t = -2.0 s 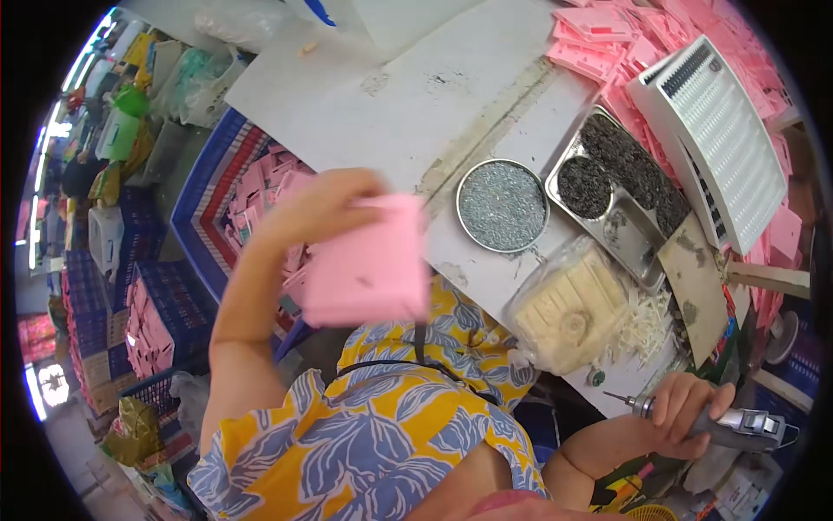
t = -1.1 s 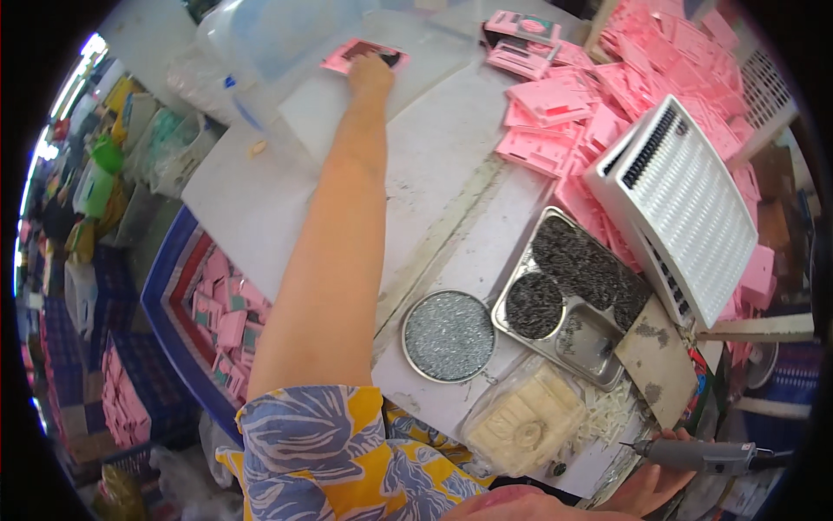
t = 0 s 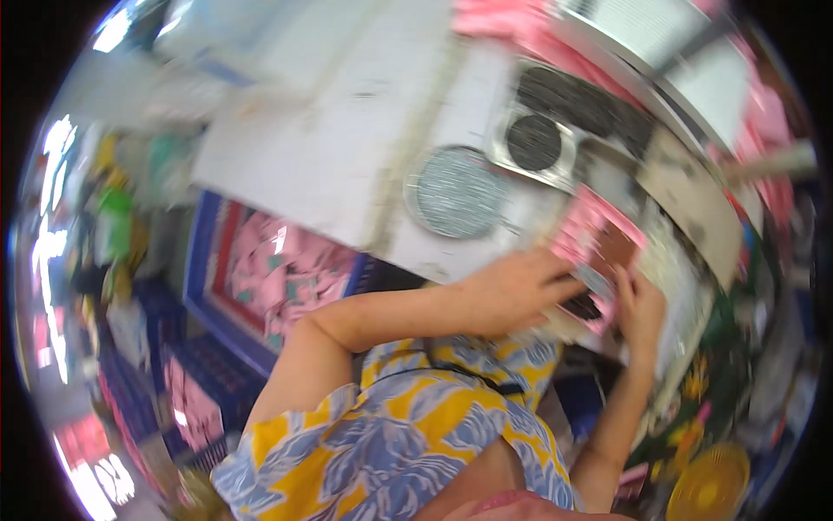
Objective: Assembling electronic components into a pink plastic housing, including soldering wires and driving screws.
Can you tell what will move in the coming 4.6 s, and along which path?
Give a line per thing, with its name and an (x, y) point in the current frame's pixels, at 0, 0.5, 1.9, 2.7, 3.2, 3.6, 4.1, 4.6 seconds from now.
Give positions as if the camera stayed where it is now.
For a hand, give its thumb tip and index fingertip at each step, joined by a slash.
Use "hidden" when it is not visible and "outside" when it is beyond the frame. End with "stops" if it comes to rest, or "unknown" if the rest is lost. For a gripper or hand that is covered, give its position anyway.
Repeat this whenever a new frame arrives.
open pink housing with circuit board: (592, 258) (572, 246) (572, 246) (572, 246) (572, 246) (572, 246) (578, 255) (589, 258)
small cream-colored piece: hidden hidden (592, 382) (663, 463) (672, 497) hidden hidden hidden
left hand: (542, 318)/(583, 283) (215, 113)/(213, 108) (555, 376)/(578, 358) (558, 398)/(576, 395) (537, 369)/(546, 366) (522, 361)/(533, 358) (521, 286)/(533, 262) (512, 289)/(550, 268)
right hand: (617, 268)/(620, 281) (615, 310)/(623, 321) (620, 426)/(627, 425) (649, 466)/(651, 468) (655, 485)/(654, 488) (667, 470)/(671, 470) (598, 313)/(607, 300) (649, 237)/(639, 222)

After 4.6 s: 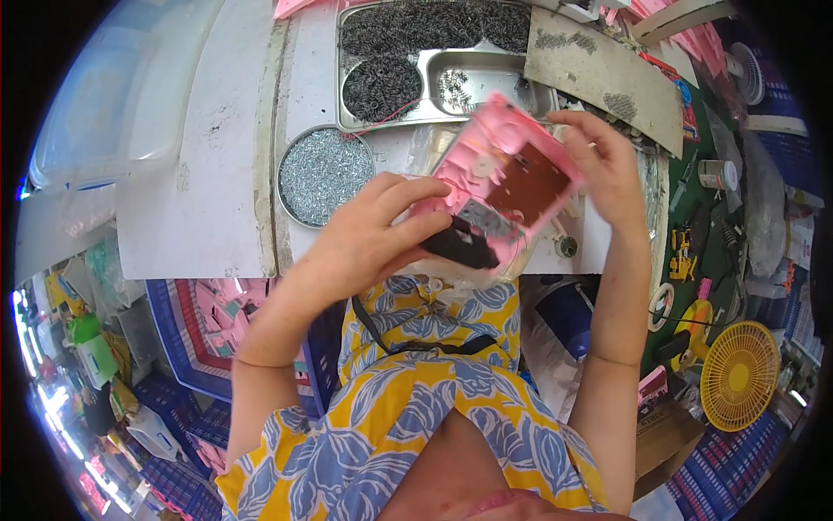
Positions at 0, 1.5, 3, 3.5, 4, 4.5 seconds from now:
open pink housing with circuit board: (498, 184) (476, 204) stops
left hand: (420, 254)/(447, 217) (463, 266)/(470, 250) (419, 263)/(408, 261) (424, 309)/(430, 285) (431, 282)/(451, 266) (440, 292)/(457, 274)
right hand: (560, 134)/(546, 121) (517, 251)/(521, 228) (476, 301)/(475, 264) (431, 273)/(436, 262) outside unknown

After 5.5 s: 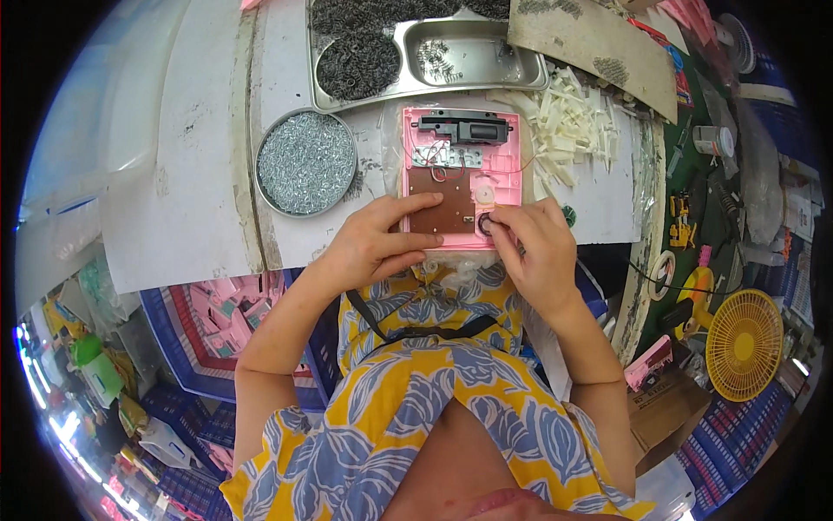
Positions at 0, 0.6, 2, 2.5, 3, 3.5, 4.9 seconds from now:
white plastic latch: hidden hidden (631, 172) (603, 196) (487, 243) (585, 202) hidden
small metal coil spring: hidden hidden hidden hidden (465, 236) (563, 184) hidden
left hand: (415, 261)/(439, 243) (417, 264)/(438, 244) (486, 49)/(471, 43) (471, 68)/(466, 52) (451, 226)/(451, 222) (496, 214)/(498, 205) (466, 270)/(488, 197)
right hand: (495, 230)/(497, 219) (486, 236)/(492, 224) (619, 174)/(623, 158) (593, 209)/(595, 192) (502, 264)/(500, 239) (582, 218)/(582, 189) (616, 153)/(619, 140)

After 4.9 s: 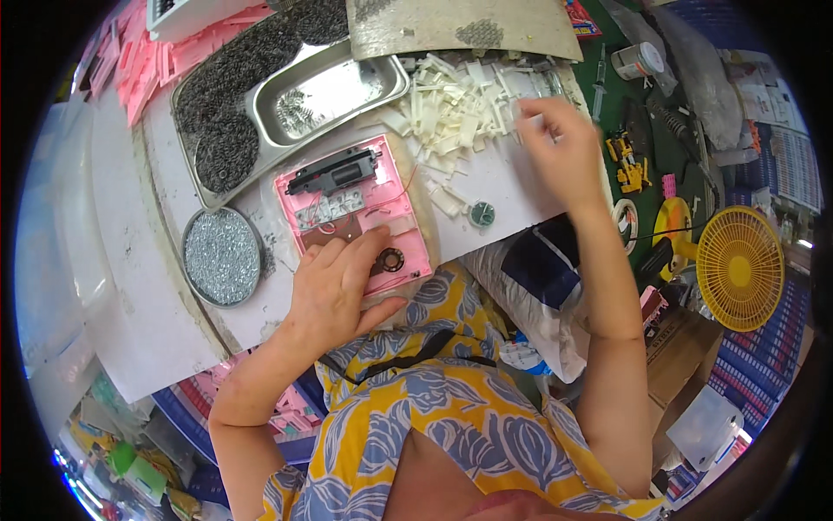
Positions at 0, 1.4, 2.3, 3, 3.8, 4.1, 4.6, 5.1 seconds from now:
small silver solenoid: hidden (523, 190) (548, 172) (534, 194) (491, 211) (490, 210) (424, 264) (408, 272)
tiny metal spring: hidden hidden hidden hidden (431, 128) (405, 278) (416, 281) hidden
left hand: (395, 304)/(384, 230) (424, 73)/(424, 61) (481, 20)/(481, 12) (472, 18)/(472, 15) (430, 127)/(431, 113) (395, 285)/(401, 271) (410, 291)/(396, 264) (394, 290)/(381, 275)
right hand: (519, 124)/(519, 107) (532, 208)/(506, 158) (557, 196)/(540, 150) (539, 213)/(526, 172) (495, 225)/(486, 194) (496, 218)/(485, 190) (429, 286)/(412, 240) (422, 288)/(407, 259)

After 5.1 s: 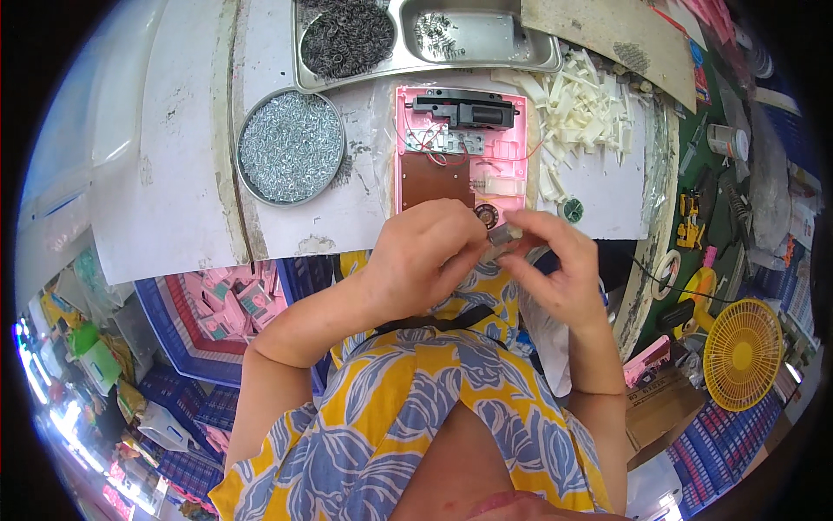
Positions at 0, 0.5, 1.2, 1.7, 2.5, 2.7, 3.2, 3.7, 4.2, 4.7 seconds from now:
small silver solenoid: (502, 236) (513, 251) (518, 245) (582, 214) (508, 150) (505, 149) hidden hidden hidden hidden
left hand: (477, 248)/(481, 228) (485, 255)/(482, 232) (484, 250)/(493, 240) (499, 169)/(506, 157) (432, 163)/(431, 154) (447, 142)/(443, 131) (446, 157)/(440, 146) (437, 137)/(429, 130) (432, 130)/(427, 116) (423, 132)/(423, 112)
right hand: (505, 256)/(510, 223) (512, 264)/(523, 246) (516, 259)/(525, 243) (569, 223)/(592, 206) (516, 161)/(523, 143) (522, 163)/(526, 142) (484, 159)/(485, 149) (462, 158)/(470, 145) (466, 150)/(471, 139) (474, 150)/(480, 147)

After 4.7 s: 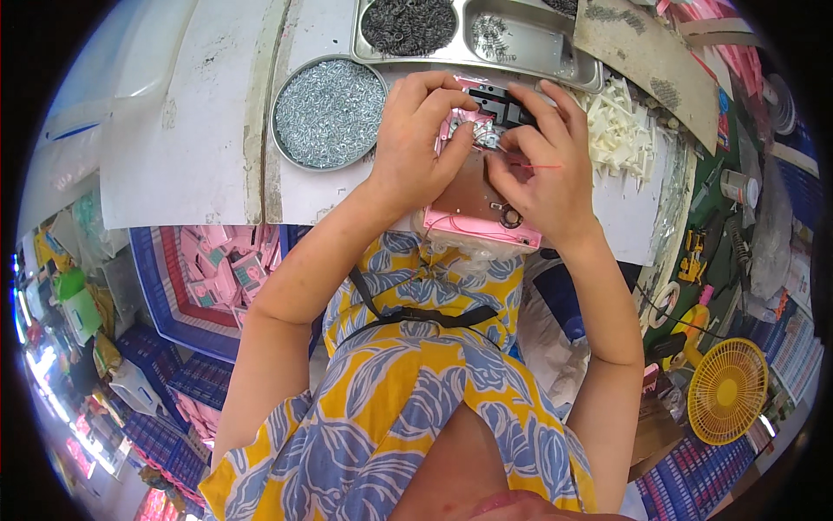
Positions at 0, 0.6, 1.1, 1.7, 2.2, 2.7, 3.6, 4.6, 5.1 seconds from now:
black soldering iron: hidden hidden hidden (743, 258) (661, 283) (638, 235) (636, 231) (634, 213) (627, 218)
left hand: (464, 125)/(470, 105) (520, 195)/(532, 186) (525, 203)/(522, 199) (521, 171)/(528, 163) (530, 162)/(538, 154) (525, 165)/(532, 155) (526, 167)/(534, 156) (537, 162)/(536, 152) (535, 160)/(536, 151)
right hand: (510, 152)/(517, 150) (533, 211)/(540, 203) (550, 237)/(554, 224) (740, 264)/(742, 268) (631, 286)/(644, 282) (578, 256)/(599, 240) (574, 256)/(598, 245) (575, 241)/(596, 226) (562, 238)/(587, 231)

